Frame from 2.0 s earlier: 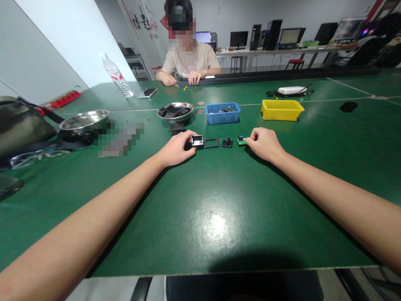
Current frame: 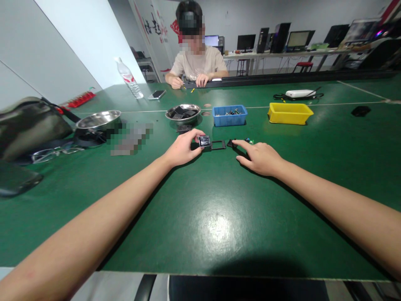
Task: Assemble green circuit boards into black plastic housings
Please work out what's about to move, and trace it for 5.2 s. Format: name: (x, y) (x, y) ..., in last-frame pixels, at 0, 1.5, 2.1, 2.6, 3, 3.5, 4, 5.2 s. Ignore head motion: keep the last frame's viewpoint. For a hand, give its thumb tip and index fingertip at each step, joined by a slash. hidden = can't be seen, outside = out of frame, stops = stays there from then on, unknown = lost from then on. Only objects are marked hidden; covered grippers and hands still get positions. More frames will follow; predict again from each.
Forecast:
black plastic box housing: (204, 141) (212, 148) (208, 144) stops
left hand: (202, 148)/(205, 139) (210, 155)/(212, 146) (207, 150)/(209, 141) stops
right hand: (237, 157)/(232, 141) (252, 142)/(248, 136) (236, 161)/(231, 160) (238, 157)/(235, 158) (235, 160)/(232, 155) (235, 159)/(232, 156) (236, 159)/(232, 156) (240, 154)/(237, 154)

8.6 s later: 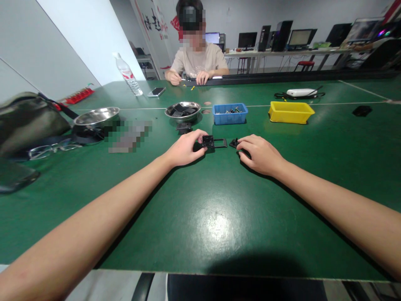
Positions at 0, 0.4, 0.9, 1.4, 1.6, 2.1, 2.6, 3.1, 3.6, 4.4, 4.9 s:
right hand: (240, 153)/(237, 154) (239, 154)/(236, 156) (236, 155)/(230, 152) (238, 154)/(232, 150) (239, 153)/(233, 150) (237, 155)/(231, 152) (235, 155)/(230, 149) (237, 152)/(231, 145) (237, 154)/(231, 145) (237, 153)/(232, 144) (235, 157)/(228, 145)

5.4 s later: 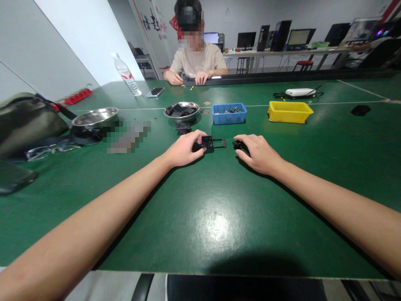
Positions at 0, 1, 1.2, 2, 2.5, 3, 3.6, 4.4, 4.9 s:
right hand: (237, 151)/(233, 141) (241, 152)/(236, 154) (241, 152)/(236, 155) (237, 150)/(235, 150) (236, 153)/(235, 152) (238, 152)/(236, 150) (236, 155)/(232, 149) (234, 157)/(229, 151) (234, 159)/(224, 149)

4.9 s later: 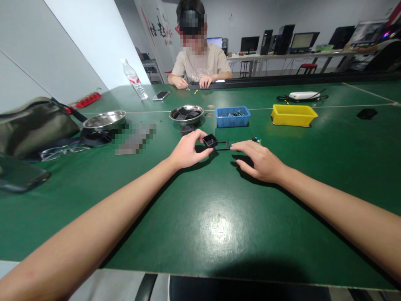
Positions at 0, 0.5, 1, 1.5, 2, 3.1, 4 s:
black plastic box housing: (210, 141) (230, 155) (231, 154) (231, 155) (231, 155) (232, 154) (225, 154)
left hand: (213, 150)/(208, 142) (231, 160)/(227, 166) (230, 164)/(229, 151) (230, 164)/(229, 151) (230, 165)/(229, 151) (230, 165)/(225, 154) (224, 160)/(223, 151)
right hand: (237, 161)/(227, 152) (233, 164)/(227, 152) (232, 163)/(229, 150) (233, 166)/(232, 150) (233, 165)/(231, 150) (235, 163)/(234, 148) (256, 147)/(253, 134)

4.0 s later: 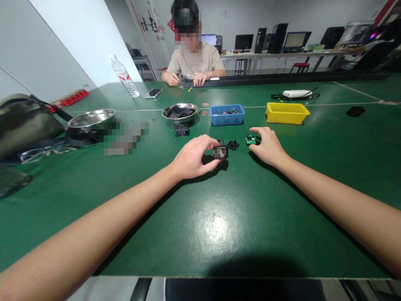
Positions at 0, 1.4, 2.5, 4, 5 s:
black plastic box housing: (220, 153) (214, 145) (217, 149) (221, 157) (222, 157)
small green circuit board: (251, 140) (240, 141) (232, 144) (225, 157) hidden
left hand: (219, 158)/(217, 149) (214, 152)/(218, 141) (217, 156)/(218, 146) (223, 163)/(225, 152) (225, 164)/(226, 153)
right hand: (251, 145)/(247, 132) (235, 150)/(236, 139) (234, 148)/(236, 143) (230, 163)/(225, 165) (229, 161)/(228, 165)

